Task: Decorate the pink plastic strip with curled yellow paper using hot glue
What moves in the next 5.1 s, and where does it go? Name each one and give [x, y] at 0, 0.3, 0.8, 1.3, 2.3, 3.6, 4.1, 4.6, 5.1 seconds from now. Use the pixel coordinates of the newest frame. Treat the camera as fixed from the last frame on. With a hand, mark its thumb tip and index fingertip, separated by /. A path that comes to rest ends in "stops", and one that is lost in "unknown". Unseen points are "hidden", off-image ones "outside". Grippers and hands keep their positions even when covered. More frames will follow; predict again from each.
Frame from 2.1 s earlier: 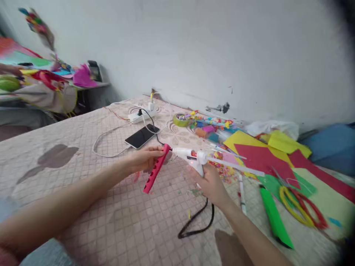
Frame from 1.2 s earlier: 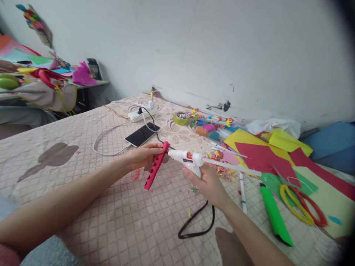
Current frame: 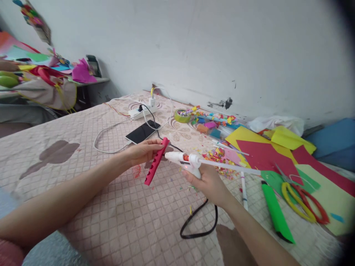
pink perforated strip: [157, 161] [157, 163] [157, 165] [157, 168] [164, 167] [171, 160] [175, 163] [176, 162] [178, 161]
white hot glue gun: [187, 161] [191, 157] [196, 152] [198, 129] [194, 135] stops
left hand: [166, 147]/[167, 145] [166, 149]/[170, 146] [167, 152]/[169, 151] [169, 153]/[168, 151] [170, 150]/[171, 148] [169, 152]/[170, 149] [173, 157]/[173, 154] [171, 156]/[175, 151] [172, 156]/[168, 146]
right hand: [184, 172]/[178, 163] [187, 166]/[184, 164] [192, 161]/[190, 162] [195, 135]/[195, 136] [175, 165]/[172, 164] [171, 168]/[173, 163] [174, 164]/[175, 168] [175, 162]/[175, 166] [176, 161]/[175, 165]

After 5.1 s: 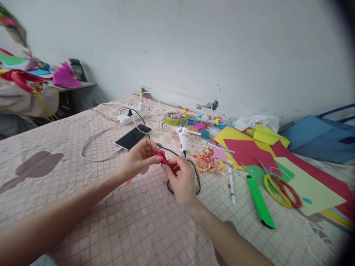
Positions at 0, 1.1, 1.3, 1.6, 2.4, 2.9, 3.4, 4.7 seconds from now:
pink perforated strip: [168, 164] [176, 164] [177, 165] [175, 166] [172, 165] [168, 166] [177, 177] [169, 173]
left hand: [162, 159]/[158, 151] [161, 157]/[163, 156] [163, 158]/[164, 157] [161, 157]/[162, 161] [162, 157]/[161, 163] [164, 160]/[162, 166] [164, 159]/[160, 165] [157, 151]/[154, 155]
right hand: [167, 164]/[166, 168] [171, 165]/[163, 155] [172, 165]/[163, 154] [169, 166]/[160, 157] [172, 157]/[165, 160] [167, 164]/[166, 167] [168, 161]/[164, 167] [168, 169]/[165, 169]

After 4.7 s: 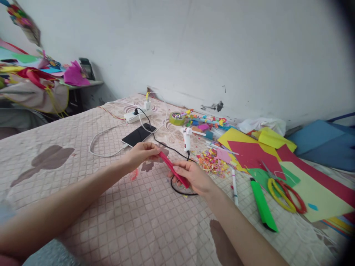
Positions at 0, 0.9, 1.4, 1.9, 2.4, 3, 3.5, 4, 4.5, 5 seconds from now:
pink perforated strip: [174, 171] [198, 198] [206, 208] [208, 209] [207, 211] [206, 202] [203, 204] [203, 197] [201, 188] [198, 178]
left hand: [162, 150]/[159, 153] [189, 166]/[190, 168] [204, 174]/[200, 179] [200, 178]/[198, 181] [196, 177]/[196, 180] [206, 184]/[200, 184] [201, 172]/[198, 175] [203, 180]/[198, 182] [201, 173]/[198, 176] [201, 176]/[198, 174]
right hand: [173, 167]/[169, 167] [214, 175]/[211, 174] [205, 188]/[207, 190] [201, 192]/[201, 197] [201, 194]/[201, 197] [205, 190]/[202, 194] [201, 191]/[199, 196] [204, 189]/[199, 189] stops

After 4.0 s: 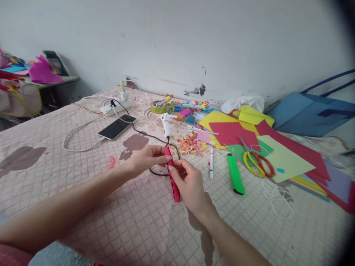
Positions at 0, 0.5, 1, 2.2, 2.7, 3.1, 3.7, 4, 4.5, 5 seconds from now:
pink perforated strip: [172, 174] [172, 167] [169, 159] [169, 163] [167, 166] [165, 168] [165, 157] [164, 155] [162, 153] [161, 149]
left hand: [172, 159]/[170, 162] [171, 153]/[170, 157] [171, 156]/[170, 155] [169, 150]/[169, 154] [166, 146]/[166, 153] [163, 141]/[164, 152] [170, 155]/[167, 158] [170, 160]/[168, 161] [170, 164]/[169, 164] [170, 163]/[167, 162]
right hand: [173, 167]/[170, 168] [174, 168]/[171, 168] [175, 168]/[171, 168] [173, 167]/[171, 171] [170, 169]/[169, 173] [167, 171]/[166, 176] [169, 169]/[168, 172] stops

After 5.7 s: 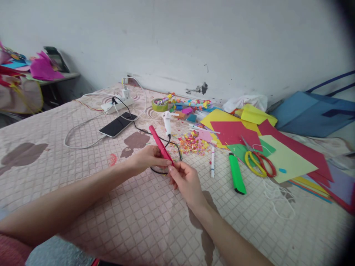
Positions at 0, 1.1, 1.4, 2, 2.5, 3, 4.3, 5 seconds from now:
pink perforated strip: [161, 147] [164, 149] [167, 146] [164, 144] [168, 141] [172, 141] [170, 143] [166, 150]
left hand: [172, 164]/[171, 162] [173, 157]/[170, 159] [173, 159]/[172, 158] [171, 154]/[170, 154] [169, 152]/[170, 154] [171, 157]/[172, 156] [170, 157]/[173, 155] [169, 152]/[169, 152]
right hand: [171, 166]/[170, 171] [173, 165]/[174, 174] [174, 164]/[173, 166] [176, 165]/[173, 163] [172, 165]/[170, 170] [172, 165]/[171, 171] [172, 166]/[172, 176] [168, 169]/[169, 177]

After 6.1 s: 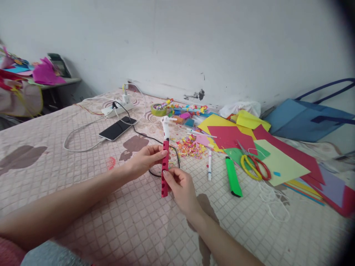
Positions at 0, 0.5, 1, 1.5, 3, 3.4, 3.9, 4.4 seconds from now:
pink perforated strip: [165, 168] [165, 177] [166, 175] [164, 178] [165, 167] stops
left hand: [167, 152]/[166, 156] [168, 154]/[165, 158] [170, 163]/[167, 165] [167, 152]/[166, 158] [167, 168]/[166, 166] [168, 167]/[166, 166] [168, 158]/[167, 162] [165, 150]/[169, 156]

